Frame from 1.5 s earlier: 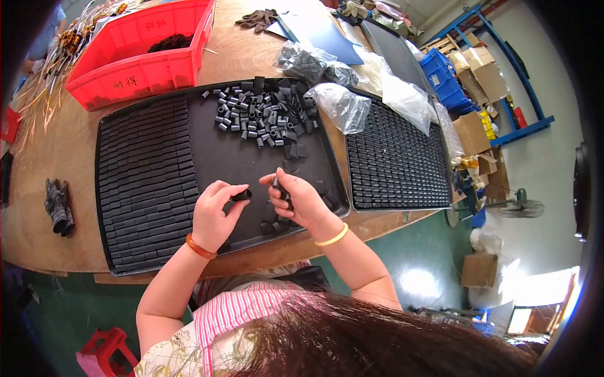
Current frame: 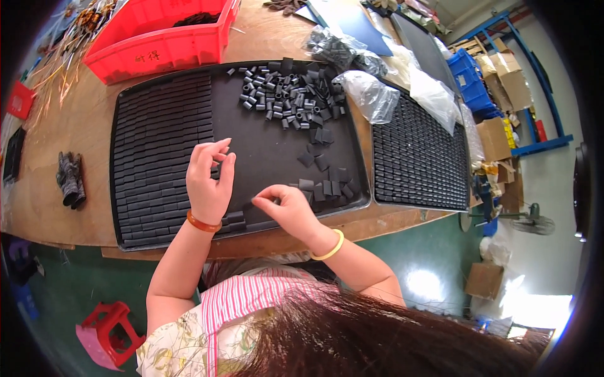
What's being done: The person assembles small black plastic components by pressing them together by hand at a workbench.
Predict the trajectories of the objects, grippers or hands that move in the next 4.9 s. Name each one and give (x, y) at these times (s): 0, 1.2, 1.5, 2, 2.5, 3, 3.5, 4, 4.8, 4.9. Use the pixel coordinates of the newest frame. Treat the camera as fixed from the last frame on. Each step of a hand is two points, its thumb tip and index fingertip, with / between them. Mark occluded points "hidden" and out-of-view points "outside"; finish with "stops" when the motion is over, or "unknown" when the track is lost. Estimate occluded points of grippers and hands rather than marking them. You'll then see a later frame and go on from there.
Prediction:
black plastic sleeve: (259, 201) (235, 205) hidden hidden hidden hidden hidden hidden hidden hidden
black plastic sleeve: hidden (288, 203) (290, 193) (283, 191) (271, 187) (273, 188) (265, 187) (235, 201) stops
handful of small dark cylinders: (277, 201) (301, 198) (306, 197) (303, 195) (298, 194) (303, 197) hidden hidden hidden hidden
left hand: (230, 155)/(228, 142) (236, 160)/(239, 149) (249, 171)/(254, 161) (276, 199)/(282, 180) (272, 196)/(271, 185) (271, 198)/(271, 184) (241, 168)/(240, 146) (228, 160)/(228, 148) (236, 164)/(239, 155) (242, 167)/(246, 160)
right hand: (255, 202)/(257, 200) (291, 195)/(297, 184) (288, 202)/(296, 194) (284, 187)/(289, 191) (294, 187)/(291, 182) (279, 195)/(288, 186) (269, 191)/(272, 191) (239, 202)/(247, 201) (289, 212)/(294, 203) (287, 211)/(293, 202)

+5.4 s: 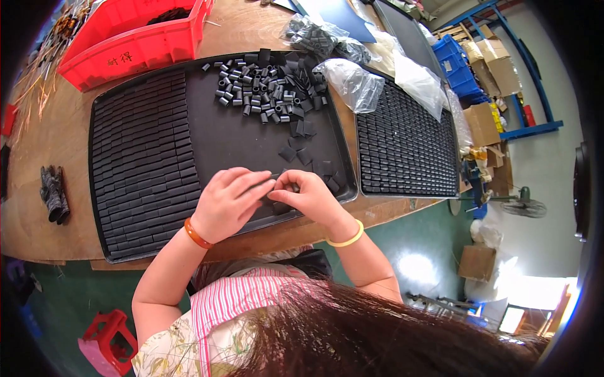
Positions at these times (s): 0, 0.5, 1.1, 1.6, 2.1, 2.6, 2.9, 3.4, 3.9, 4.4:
black plastic sleeve: (269, 191) (253, 186) (253, 187) (253, 188) (215, 194) stops
left hand: (255, 198)/(268, 182) (254, 194)/(252, 182) (255, 195)/(253, 183) (253, 195)/(253, 178) (200, 157)/(194, 143) (202, 159)/(199, 146) (202, 159)/(199, 148) (201, 159)/(202, 149) (208, 167)/(212, 158) (206, 193)/(211, 178)
right hand: (270, 197)/(278, 194) (278, 183)/(272, 179) (266, 187)/(270, 180) (260, 192)/(266, 188) (220, 194)/(226, 194) (219, 192)/(229, 193) (222, 193)/(227, 189) (231, 210)/(230, 208) (281, 179)/(285, 173) (278, 180)/(285, 175)

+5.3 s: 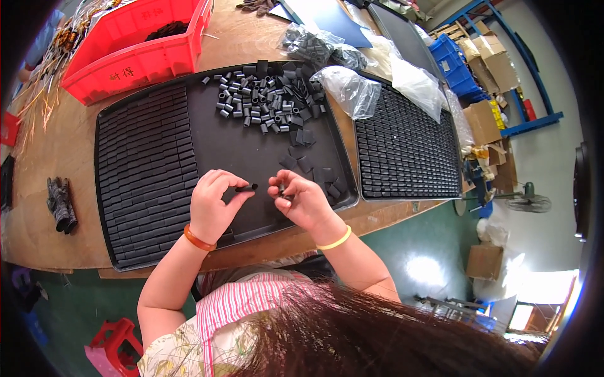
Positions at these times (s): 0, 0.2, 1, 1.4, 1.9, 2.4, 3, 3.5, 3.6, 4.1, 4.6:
black plastic sleeve: (246, 188) (246, 187) (247, 190) (249, 184) (215, 198) (212, 199) hidden hidden hidden hidden hidden
black plastic sleeve: hidden hidden hidden hidden hidden hidden (283, 184) (247, 186) (247, 187) (249, 189) (250, 191)
handful of small dark cylinders: (286, 193) (277, 196) hidden hidden hidden hidden hidden hidden hidden (266, 186) hidden
left hand: (249, 193)/(242, 185) (247, 194)/(242, 185) (251, 197)/(246, 185) (232, 185)/(227, 164) (197, 170)/(192, 156) (199, 171)/(197, 159) (243, 191)/(243, 177) (246, 195)/(250, 173) (245, 194)/(250, 175) (250, 198)/(252, 180) (250, 199)/(254, 181)
right hand: (285, 182)/(278, 174) (275, 182)/(268, 178) (258, 191)/(263, 185) (255, 190)/(259, 188) (220, 197)/(228, 198) (281, 193)/(289, 187) (286, 184)/(287, 186) (276, 187)/(270, 182) (278, 183)/(273, 180) (267, 188)/(266, 176) (254, 197)/(263, 190)

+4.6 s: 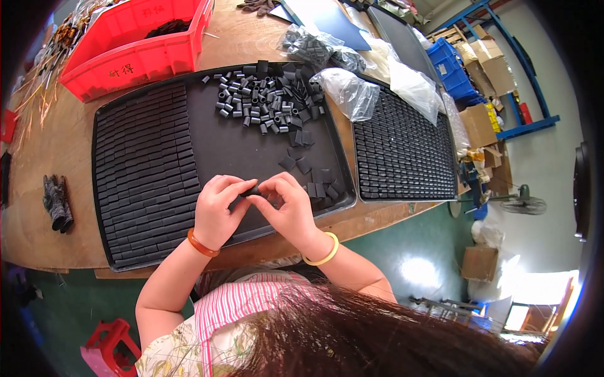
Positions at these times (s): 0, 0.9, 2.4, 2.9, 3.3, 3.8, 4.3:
black plastic sleeve: (249, 191) (208, 193) hidden hidden hidden hidden hidden
left hand: (249, 199)/(253, 181) (182, 166)/(179, 154) (204, 171)/(206, 162) (205, 172)/(207, 165) unknown
right hand: (253, 197)/(262, 190) (216, 188)/(224, 185) (292, 158)/(297, 140) (289, 155)/(296, 147) (294, 140)/(297, 133) (308, 119)/(310, 111) (321, 115)/(319, 108)

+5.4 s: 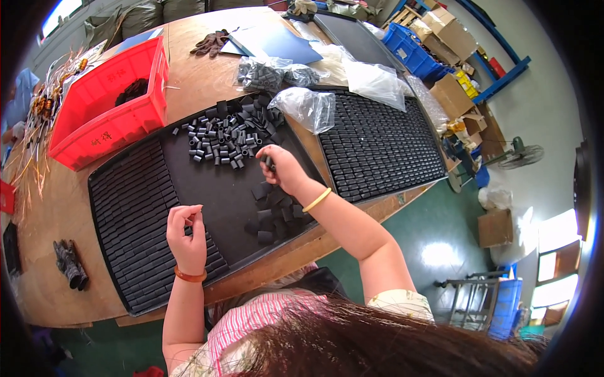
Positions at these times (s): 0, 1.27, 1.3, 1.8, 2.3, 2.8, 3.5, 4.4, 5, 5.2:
black plastic sleeve: hidden hidden hidden (269, 196) (228, 217) (226, 218) (227, 219) (196, 213) hidden hidden
handful of small dark cylinders: (269, 163) (289, 184) (290, 189) (285, 194) (263, 210) (256, 209) (251, 210) (277, 207) (279, 207) hidden
left hand: (197, 214)/(198, 210) (201, 213)/(202, 209) (201, 213)/(202, 209) (221, 220)/(219, 210) (233, 225)/(227, 209) (232, 225)/(227, 211) (232, 227)/(228, 212) (203, 220)/(198, 210) (194, 236)/(197, 221) (190, 234)/(194, 220)
right hand: (261, 152)/(260, 157) (276, 165)/(275, 169) (275, 171)/(276, 174) (267, 202)/(275, 201) (260, 192)/(253, 203) (245, 212)/(242, 206) (236, 213)/(239, 205) (258, 209)/(256, 207) (261, 209)/(262, 206) (253, 223)/(259, 214)

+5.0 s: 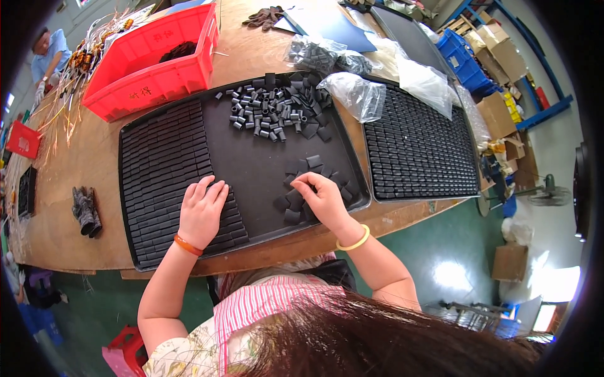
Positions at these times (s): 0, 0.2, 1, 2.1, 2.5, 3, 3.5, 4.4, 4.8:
black plastic sleeve: (281, 204) (284, 199) (271, 192) (269, 193) (266, 192) (265, 195) (254, 189) (208, 178) hidden
handful of small dark cylinders: (312, 188) hidden hidden (297, 201) (287, 190) (291, 196) (300, 196) hidden hidden
left hand: (219, 202)/(225, 187) (216, 199)/(223, 185) (268, 200)/(268, 181) (269, 202)/(269, 186) (265, 199)/(266, 189) (266, 202)/(266, 189) (253, 197)/(251, 183) (212, 200)/(220, 175) (217, 196)/(225, 173)
right hand: (294, 186)/(296, 184) (283, 200)/(291, 191) (280, 194)/(282, 194) (286, 189)/(279, 190) (286, 188)/(283, 181) (273, 196)/(277, 189) (282, 194)/(283, 192) (290, 221)/(299, 211) (290, 223)/(300, 212)

